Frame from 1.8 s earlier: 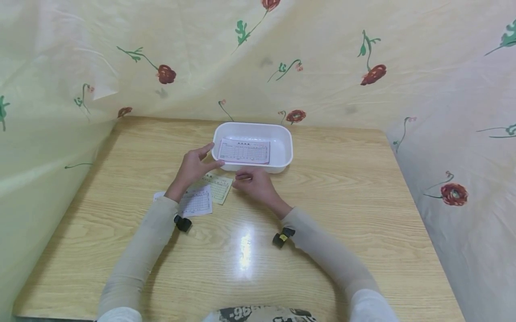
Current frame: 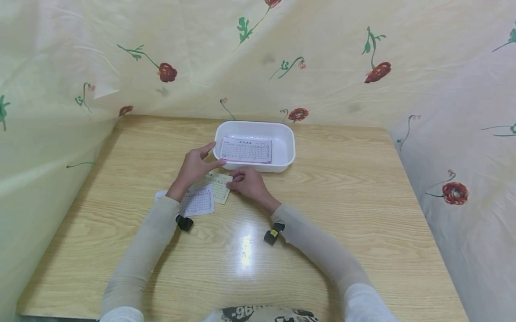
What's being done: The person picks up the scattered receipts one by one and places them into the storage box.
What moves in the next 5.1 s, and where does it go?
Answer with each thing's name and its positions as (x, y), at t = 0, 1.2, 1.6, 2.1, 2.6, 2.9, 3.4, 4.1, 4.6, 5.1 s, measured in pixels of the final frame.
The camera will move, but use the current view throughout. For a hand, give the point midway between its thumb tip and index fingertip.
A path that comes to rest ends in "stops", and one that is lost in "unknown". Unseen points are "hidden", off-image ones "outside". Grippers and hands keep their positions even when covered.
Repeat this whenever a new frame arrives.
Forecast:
yellow receipt: (214, 185) (227, 179) (237, 179) (250, 181) (260, 170) (260, 156) (258, 133) (248, 140) (246, 144) (246, 150)
right hand: (236, 181) (258, 173) (267, 170) (282, 169) (294, 157) (297, 143) (294, 124) (279, 130) stops

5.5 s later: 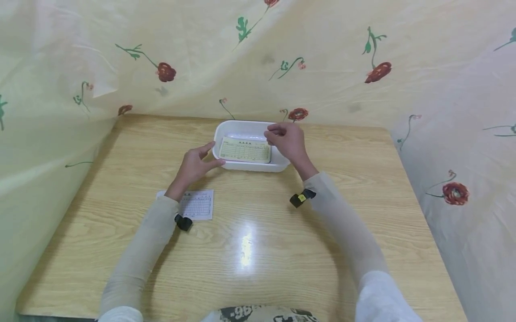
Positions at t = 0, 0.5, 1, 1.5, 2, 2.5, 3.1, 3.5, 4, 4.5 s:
white receipt: (186, 205) (186, 205) (186, 205) (186, 205) (186, 205) (186, 205) (186, 205) (185, 205) (193, 204) (205, 202)
right hand: (274, 131) (266, 148) (242, 177) (227, 191) (222, 193) (220, 193) (217, 195) (215, 198) (220, 195) (234, 191)

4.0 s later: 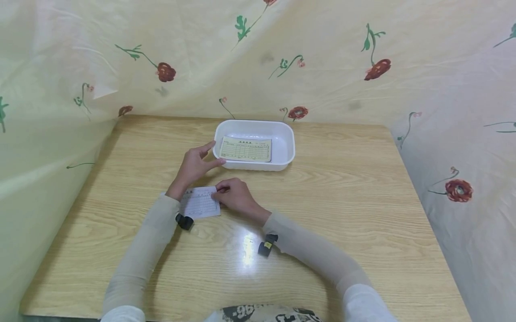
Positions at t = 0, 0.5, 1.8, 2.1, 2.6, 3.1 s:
white receipt: (194, 203) (206, 201) (252, 177) (255, 163) (252, 135) (249, 131)
right hand: (221, 194) (235, 190) (286, 163) (290, 149) (290, 124) (284, 122)

